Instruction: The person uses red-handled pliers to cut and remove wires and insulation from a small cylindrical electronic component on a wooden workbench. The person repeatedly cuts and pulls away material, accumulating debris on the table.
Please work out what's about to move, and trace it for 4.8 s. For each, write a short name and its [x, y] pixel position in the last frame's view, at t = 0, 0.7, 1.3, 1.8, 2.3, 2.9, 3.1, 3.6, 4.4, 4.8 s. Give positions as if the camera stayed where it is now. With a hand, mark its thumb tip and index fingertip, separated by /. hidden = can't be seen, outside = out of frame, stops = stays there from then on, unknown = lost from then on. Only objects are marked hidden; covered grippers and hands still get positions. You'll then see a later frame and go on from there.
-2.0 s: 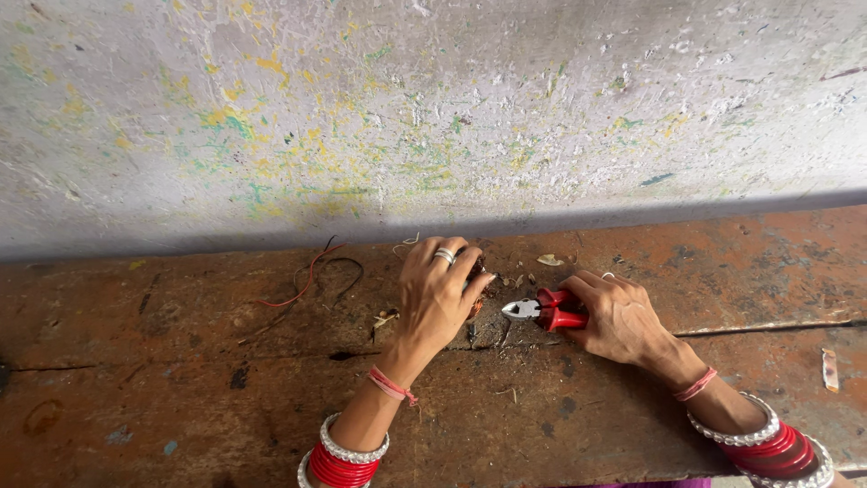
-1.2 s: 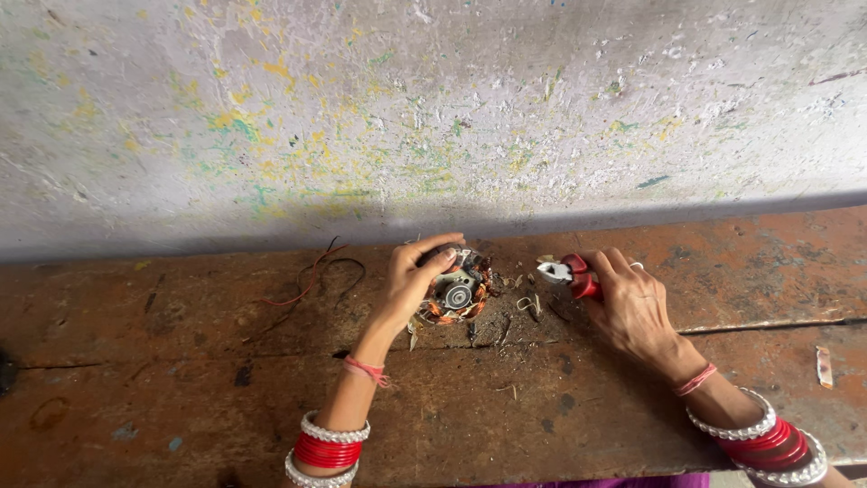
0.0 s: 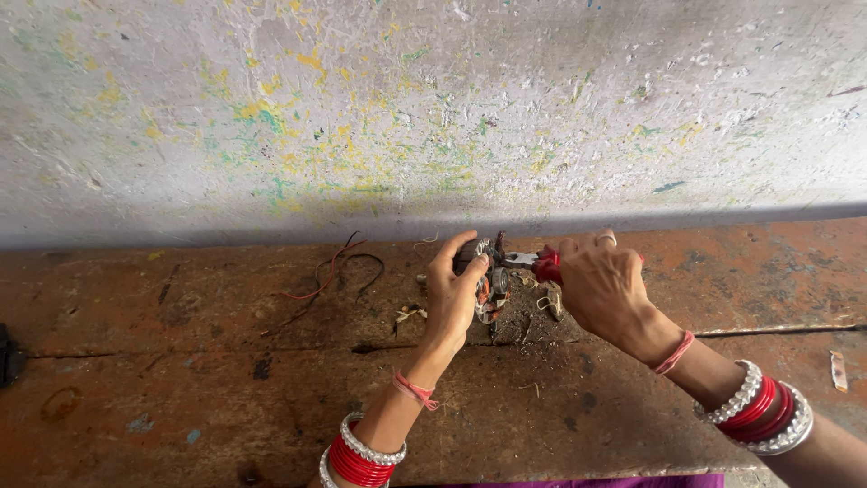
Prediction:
red-handled pliers: [550, 264] [556, 262] [575, 295] [580, 300] [588, 278] [576, 282] [576, 283] [575, 283] [578, 281] [583, 281]
small cylindrical motor with copper windings: [482, 282] [490, 285] [493, 293] [497, 297] [498, 289] stops
left hand: [484, 259]/[477, 236] [493, 254]/[482, 243] [490, 257]/[496, 259] [497, 259]/[503, 261] [492, 251]/[490, 249] [490, 253]/[490, 251] [490, 253]/[490, 252] [497, 255]/[493, 256] stops
right hand: [562, 267]/[582, 264] [576, 272]/[559, 268] [592, 308]/[584, 308] [595, 305]/[569, 290] [603, 291]/[602, 260] [588, 289]/[601, 275] [605, 289]/[616, 288] [597, 289]/[572, 284] [599, 294]/[600, 266] [606, 291]/[588, 255]

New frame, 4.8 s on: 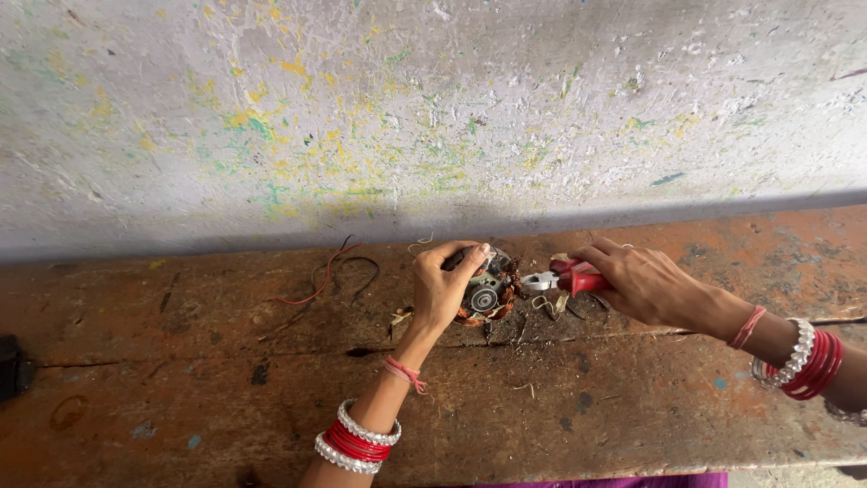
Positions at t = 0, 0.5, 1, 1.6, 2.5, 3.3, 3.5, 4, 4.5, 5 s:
red-handled pliers: [570, 278] [565, 277] [567, 279] [588, 264] [586, 278] [586, 283] [585, 288] [579, 294] [581, 295] [588, 289]
small cylindrical motor with copper windings: [485, 289] [484, 288] [484, 288] [489, 289] [502, 278] [499, 277] [499, 279] [501, 277] [506, 280] [494, 289]
left hand: [483, 250]/[483, 250] [481, 250]/[483, 251] [481, 250]/[483, 252] [486, 251]/[487, 250] [528, 278]/[503, 244] [509, 271]/[499, 246] [504, 280]/[498, 243] [520, 282]/[495, 248] [518, 276]/[494, 248] [499, 271]/[486, 248]
right hand: [593, 287]/[575, 252] [574, 281]/[576, 255] [594, 284]/[587, 283] [586, 294]/[565, 280] [577, 299]/[587, 276] [584, 302]/[590, 277] [582, 306]/[588, 275] [579, 308]/[581, 275] [581, 313]/[586, 283] [600, 298]/[601, 270]

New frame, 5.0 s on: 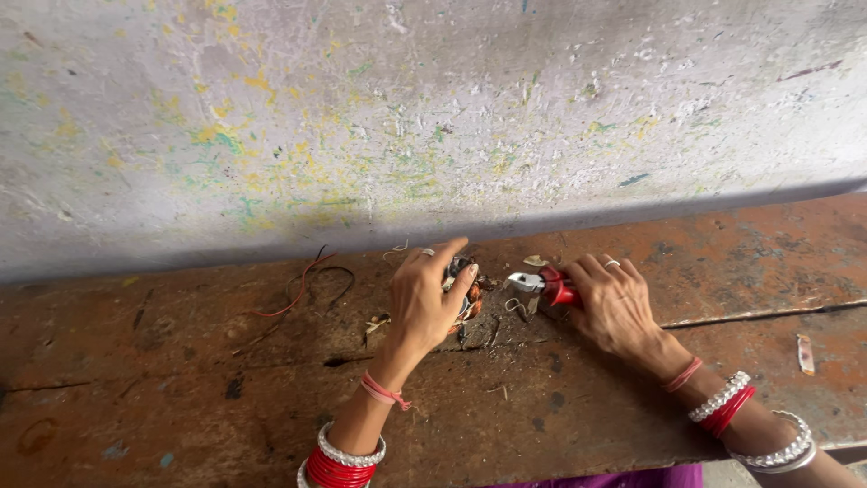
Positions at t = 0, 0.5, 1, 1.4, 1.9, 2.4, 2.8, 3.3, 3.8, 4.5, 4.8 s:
red-handled pliers: [557, 287] [534, 275] [528, 269] [520, 271] [539, 283] [557, 263] [564, 262] [567, 276] [564, 277] [558, 286] [555, 288]
left hand: [469, 272]/[457, 250] [440, 259]/[454, 247] [465, 273]/[459, 251] [464, 273]/[453, 248] [472, 267]/[460, 256] [447, 265]/[452, 250] [477, 288]/[476, 251] [477, 283]/[465, 255] [469, 278]/[454, 254] [483, 287]/[458, 255] [483, 279]/[459, 255]
right hand: [569, 296]/[568, 269] [546, 286]/[553, 255] [550, 276]/[558, 261] [527, 273]/[533, 276] [560, 285]/[549, 285] [567, 283]/[557, 259] [556, 278]/[562, 259] [559, 291]/[567, 268] [558, 293]/[565, 269] [556, 302]/[559, 274] [554, 304]/[556, 270]

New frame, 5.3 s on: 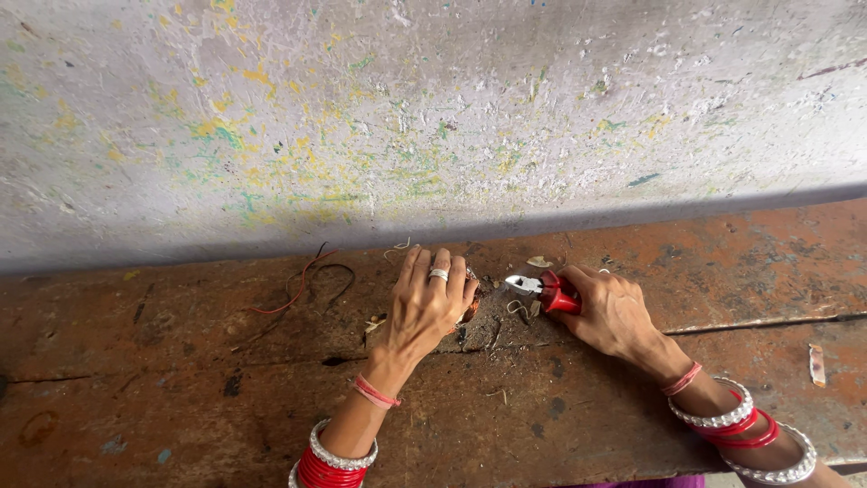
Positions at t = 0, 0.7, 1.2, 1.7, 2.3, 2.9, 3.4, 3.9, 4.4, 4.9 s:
red-handled pliers: [555, 293] [556, 274] [531, 262] [545, 258] [533, 266] [533, 278] [538, 284] [566, 263] [554, 278] [554, 278]
left hand: [472, 280]/[453, 258] [463, 268]/[448, 257] [464, 274]/[454, 260] [462, 274]/[459, 258] [465, 273]/[460, 258] [462, 270]/[460, 261] [461, 272]/[457, 260] [474, 282]/[474, 257] [484, 293]/[481, 250] [470, 274]/[455, 256]
right hand: [556, 311]/[559, 276] [568, 270]/[559, 231] [538, 256]/[531, 224] [548, 249]/[542, 228] [529, 256]/[525, 237] [535, 267]/[539, 257] [536, 315]/[525, 298] [564, 277]/[555, 251] [563, 286]/[552, 258] [559, 290]/[551, 256]

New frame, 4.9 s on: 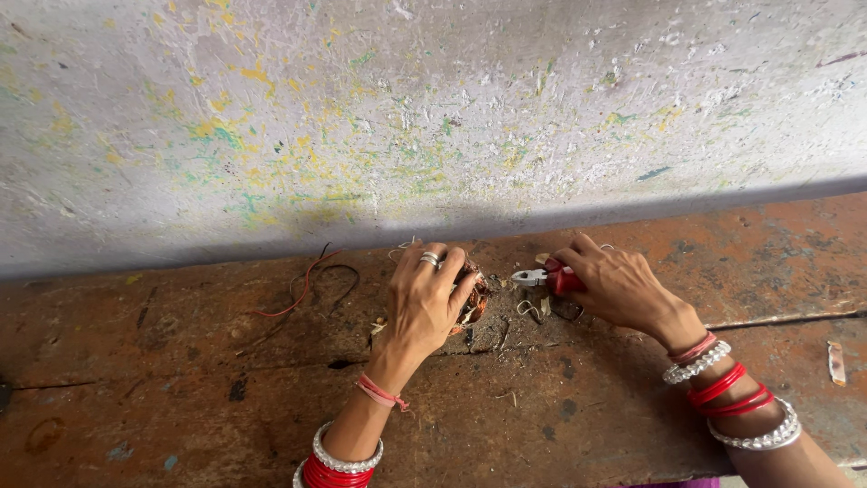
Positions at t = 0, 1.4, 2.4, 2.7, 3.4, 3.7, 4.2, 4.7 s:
left hand: [475, 275]/[460, 257] [475, 272]/[461, 254] [478, 278]/[473, 268] [469, 264]/[462, 258] [468, 264]/[455, 255] stops
right hand: [566, 290]/[558, 256] [507, 314]/[502, 308] [491, 308]/[475, 296] [496, 310]/[489, 266] [484, 289]/[484, 269] [481, 284]/[484, 269] [487, 279]/[489, 269] [496, 287]/[488, 270]

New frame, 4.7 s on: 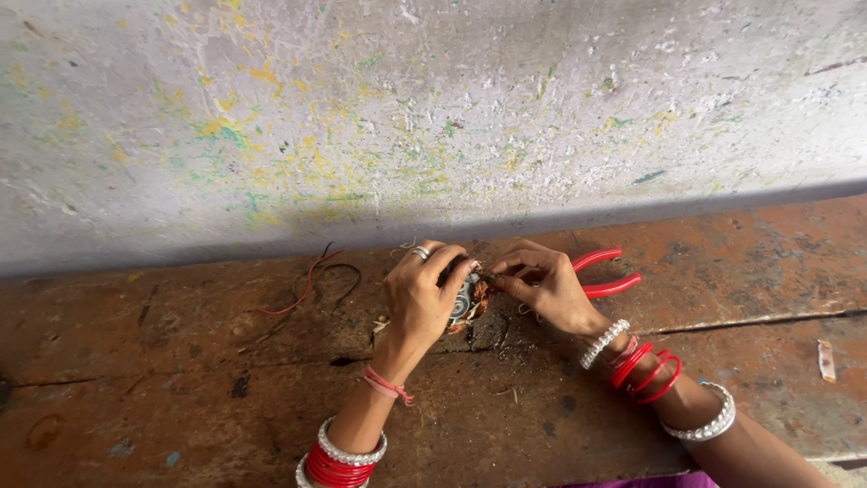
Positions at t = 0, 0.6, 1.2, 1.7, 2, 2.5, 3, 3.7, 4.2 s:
red-handled pliers: [580, 278] [580, 278] [580, 278] [569, 290] [575, 281] [556, 275] [536, 275] [538, 274] [551, 300]
small cylindrical motor with copper windings: [463, 297] [470, 284] [475, 287] [475, 286] [474, 282] [475, 287] [472, 285] [471, 289] [472, 299]
left hand: [468, 264]/[459, 255] [474, 275]/[467, 251] [477, 278]/[475, 253] [481, 279]/[472, 248] [489, 279]/[469, 254] [470, 266]/[466, 245] [468, 263]/[459, 247] [473, 264]/[465, 250] [481, 281]/[483, 265]
right hand: [499, 284]/[491, 268] [490, 282]/[493, 273] [534, 280]/[519, 255] [600, 288]/[562, 262] [582, 279]/[582, 262] [573, 287]/[569, 261] [561, 287]/[564, 263] [563, 279]/[562, 274] [571, 304]/[561, 307]

